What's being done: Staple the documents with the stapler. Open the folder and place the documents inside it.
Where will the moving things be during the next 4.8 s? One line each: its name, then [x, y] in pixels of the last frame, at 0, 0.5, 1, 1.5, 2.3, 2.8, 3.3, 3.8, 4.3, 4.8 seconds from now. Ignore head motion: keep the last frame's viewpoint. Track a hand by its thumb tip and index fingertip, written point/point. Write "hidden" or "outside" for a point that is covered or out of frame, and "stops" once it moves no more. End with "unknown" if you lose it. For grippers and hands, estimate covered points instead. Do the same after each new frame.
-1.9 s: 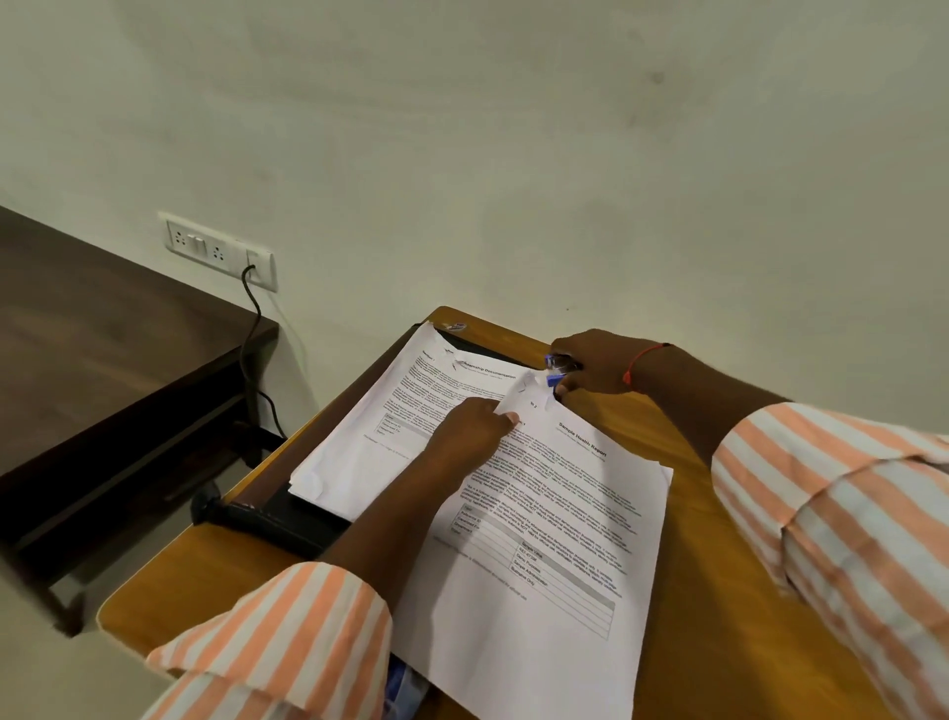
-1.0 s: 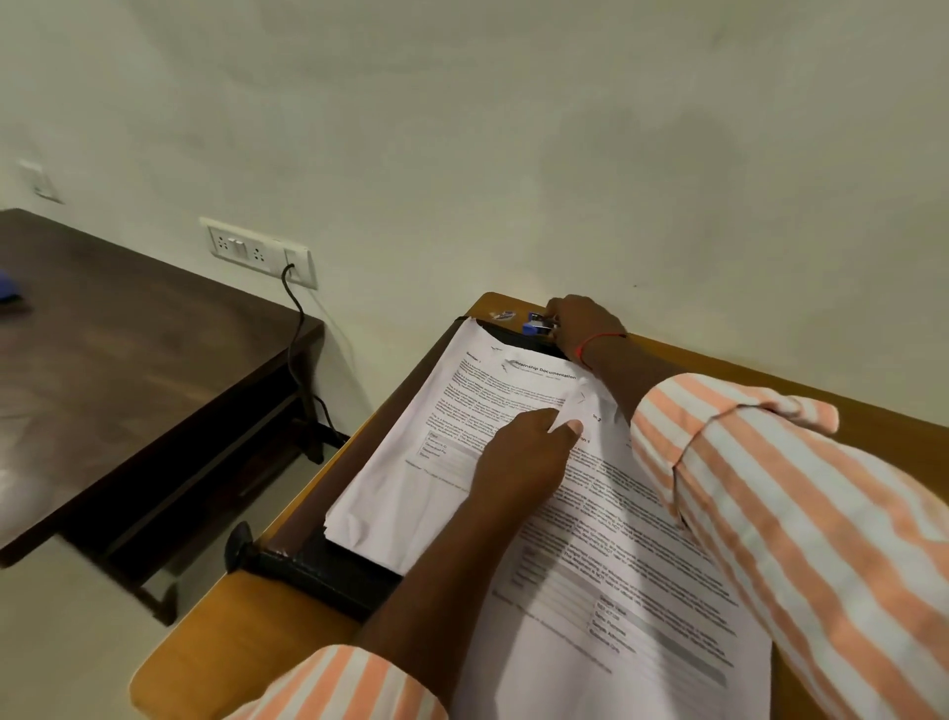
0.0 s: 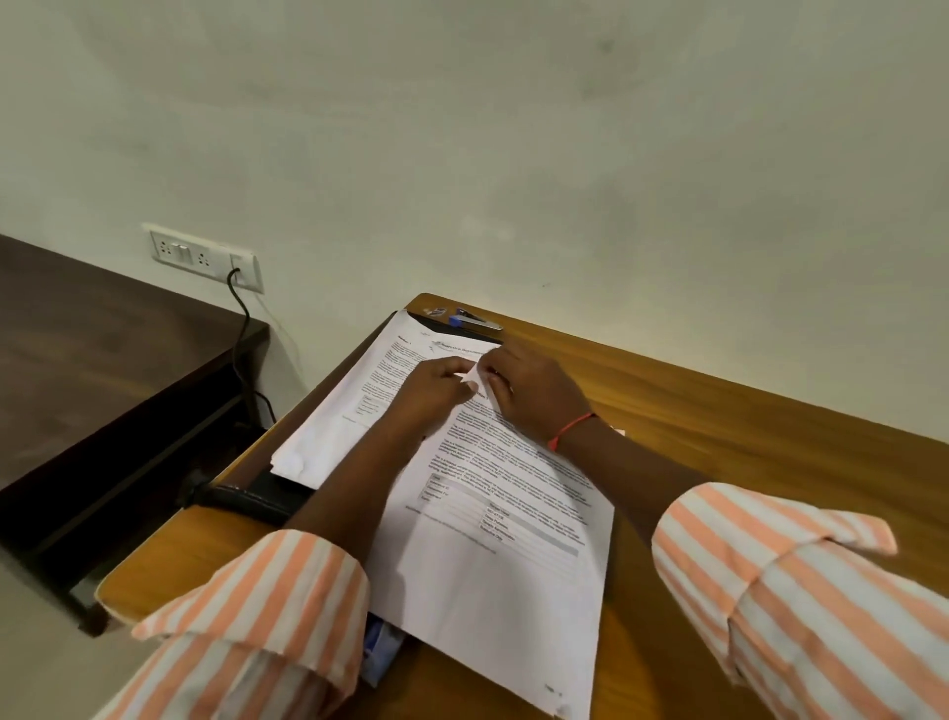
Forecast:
thin set of printed documents: [497, 527] [504, 529] [508, 515] [504, 516] [455, 401] [425, 408] [473, 391] [725, 326] [756, 418] [805, 472]
thick stack of printed papers: [360, 401] [360, 401] [360, 401] [360, 401] [360, 401] [405, 506] [438, 514] [751, 341] [783, 438] [817, 488]
left hand: [472, 384]/[482, 372] [471, 382]/[483, 384] [463, 377]/[460, 365] [448, 374]/[450, 369] [395, 292]/[383, 308] [377, 366]/[362, 373] [426, 353]/[431, 338] [640, 319]/[627, 295] [682, 353]/[663, 351] [744, 414]/[723, 405]
right hand: [489, 370]/[481, 369] [490, 381]/[486, 373] [487, 344]/[480, 335] [441, 334]/[427, 309] [524, 423]/[517, 417] [487, 415]/[493, 423] [516, 423]/[526, 416] [786, 386]/[815, 368] [814, 445]/[834, 420] [867, 501]/[903, 480]

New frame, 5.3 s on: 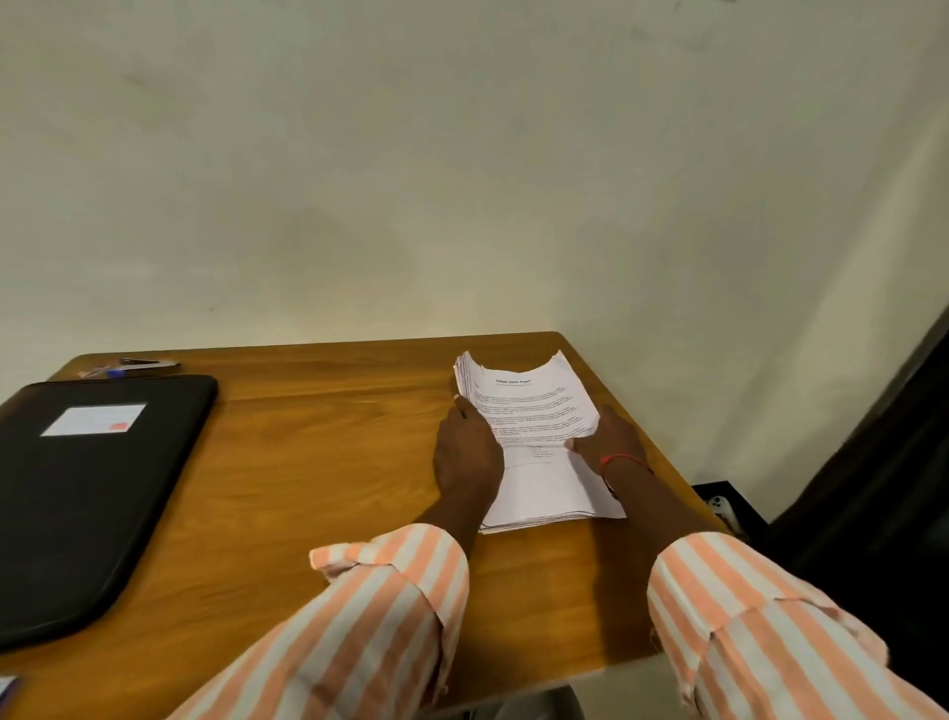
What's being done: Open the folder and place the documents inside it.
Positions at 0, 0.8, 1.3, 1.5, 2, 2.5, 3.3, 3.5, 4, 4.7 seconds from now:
thin set of printed documents: [537, 438] [537, 419] [547, 417] stops
thick stack of printed papers: [534, 448] [533, 430] [542, 430] stops
black zippered folder: [74, 490] [74, 490] [74, 490] [74, 490] [153, 474] [285, 447] [317, 474] [313, 476] [300, 472] [285, 461]
left hand: [484, 431]/[453, 396] [481, 403]/[467, 406] [244, 429]/[219, 422] [132, 463]/[54, 456] [196, 464]/[123, 457] [323, 461]/[278, 435] [210, 492]/[218, 472] [132, 490]/[143, 519] [132, 451]/[118, 466] [307, 472]/[302, 431]
right hand: [567, 436]/[578, 431] [568, 421]/[600, 403] [348, 439]/[367, 410] [187, 475]/[226, 435] [217, 457]/[235, 425] [352, 448]/[359, 416] [363, 436]/[391, 414] [364, 437]/[391, 415] [350, 460]/[396, 435] [393, 444]/[433, 432]

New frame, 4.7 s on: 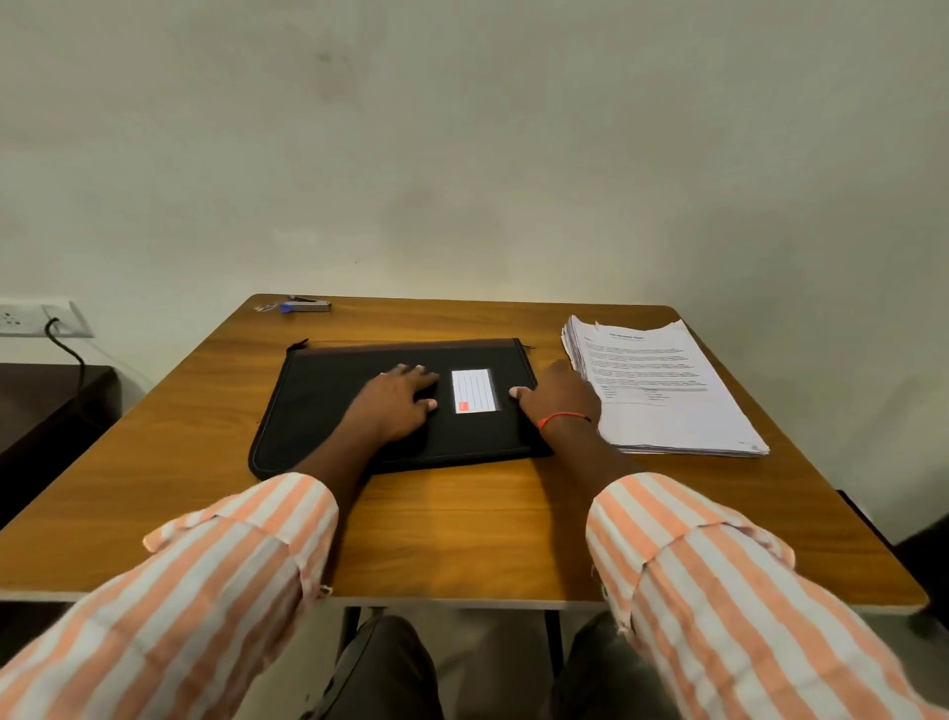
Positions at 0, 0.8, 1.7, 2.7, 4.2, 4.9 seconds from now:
black zippered folder: [397, 404] [398, 421] [404, 399] [427, 382] [436, 370] [443, 365]
left hand: [439, 403]/[434, 369] [516, 454]/[517, 403] [532, 436]/[518, 403] [485, 428]/[459, 424] [467, 454]/[473, 416] [501, 433]/[494, 405]
right hand: [513, 389]/[548, 383] [536, 352]/[526, 352] [575, 423]/[572, 422] [567, 405]/[569, 396] [534, 405]/[527, 403] [550, 398]/[542, 403]

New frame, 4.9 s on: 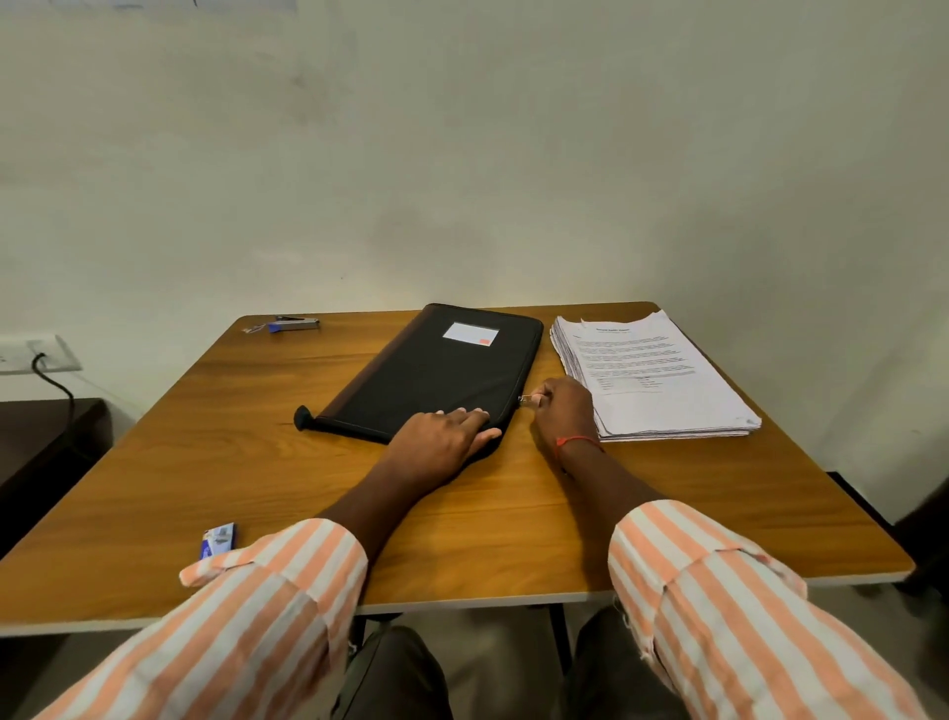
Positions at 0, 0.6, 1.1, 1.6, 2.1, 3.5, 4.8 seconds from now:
black zippered folder: [434, 374] [443, 372] [449, 373] [453, 374] [485, 375] [450, 370] [383, 415]
left hand: [493, 434]/[484, 408] [507, 420]/[493, 406] [518, 425]/[505, 413] [460, 431]/[450, 419] [483, 433]/[464, 417] [407, 398]/[401, 399] [404, 419]/[363, 409]
right hand: [539, 398]/[532, 403] [538, 416]/[529, 422] [526, 428]/[519, 434] [529, 437]/[520, 440] [510, 451]/[502, 448] [443, 371]/[429, 347] [490, 448]/[502, 463]

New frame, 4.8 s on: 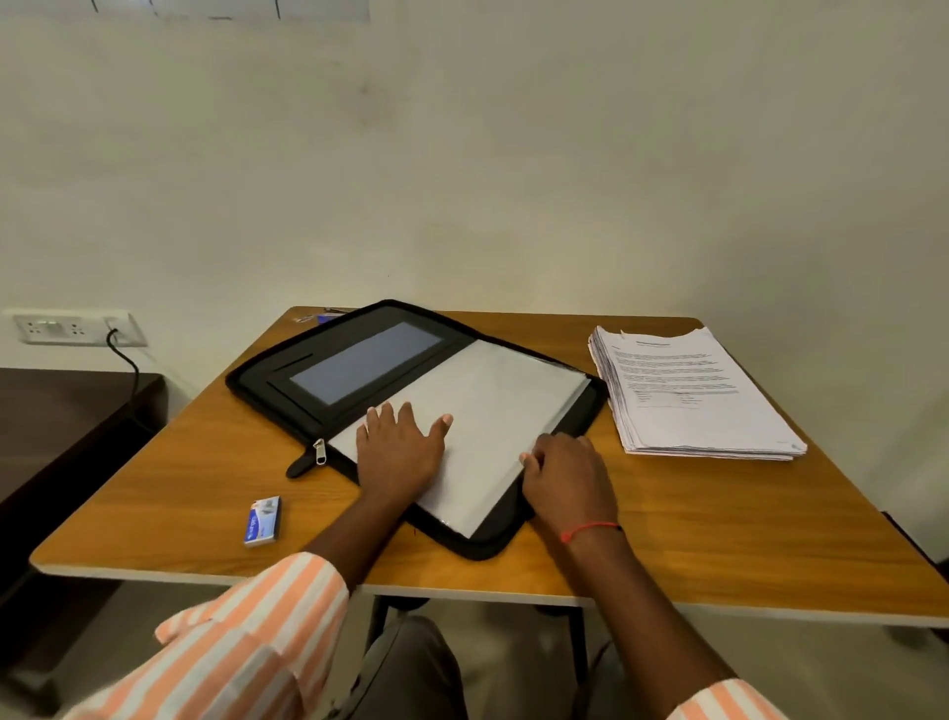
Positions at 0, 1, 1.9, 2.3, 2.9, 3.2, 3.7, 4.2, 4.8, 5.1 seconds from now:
thin set of printed documents: [691, 390] [691, 390] [691, 390] [691, 390] [691, 390] [691, 390] [701, 395] [638, 369] [571, 377] [577, 398]
black zippered folder: [423, 408] [445, 431] stops
left hand: [442, 414]/[403, 402] [401, 445]/[388, 421] [333, 395]/[330, 405] [532, 450]/[517, 444] [610, 422]/[600, 423] [605, 403]/[598, 407] [618, 350]/[603, 357] [565, 304]/[564, 302] [553, 254]/[554, 243] [563, 315]/[550, 310]
right hand: [525, 449]/[536, 465] [472, 493]/[486, 513] [474, 503]/[479, 518] [576, 428]/[573, 444] [634, 412]/[646, 408] [638, 429]/[650, 425] [647, 422]/[651, 424] [669, 375]/[677, 363] [647, 277]/[660, 288] [665, 372]/[647, 355]

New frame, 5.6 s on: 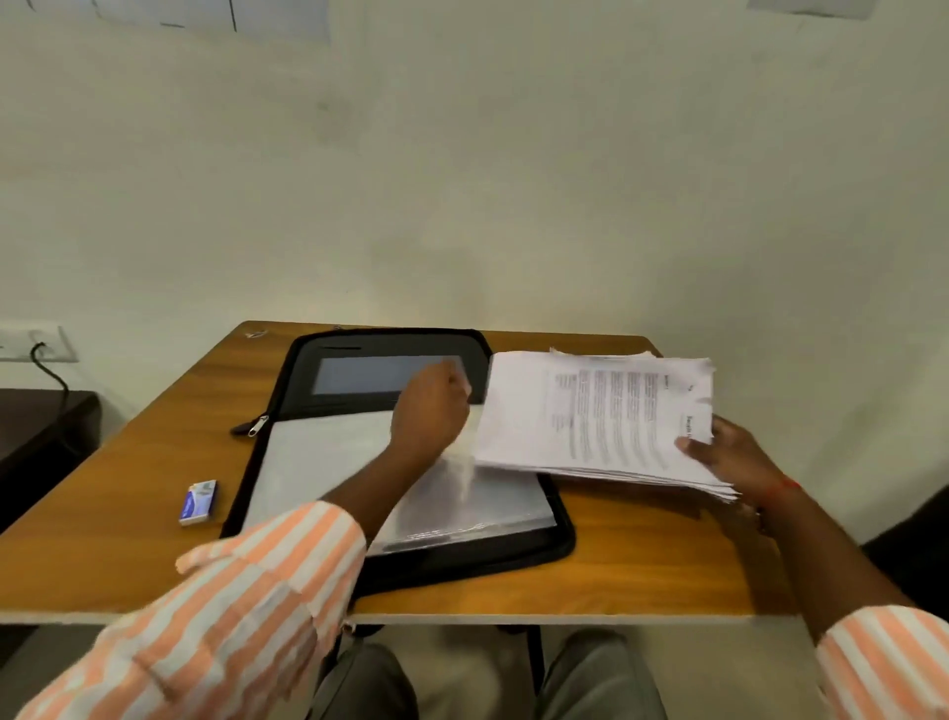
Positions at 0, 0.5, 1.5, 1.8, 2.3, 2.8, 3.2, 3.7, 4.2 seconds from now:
thin set of printed documents: [601, 419] [648, 420] [619, 451] [618, 451] [610, 438] [603, 435] [586, 444] [426, 462] [384, 470]
left hand: [457, 381]/[464, 388] [483, 437]/[486, 446] [525, 426]/[490, 437] [494, 410]/[493, 422] [479, 389]/[489, 399] [505, 397]/[498, 411] [531, 467]/[509, 431] [527, 457]/[507, 431] [526, 475]/[507, 457]
right hand: [674, 441]/[676, 422] [715, 459]/[718, 435] [696, 473]/[692, 451] [699, 484]/[690, 458] [694, 450]/[673, 439] [677, 435]/[670, 436] [653, 432]/[649, 420] [534, 436]/[524, 428] [520, 442]/[506, 447]

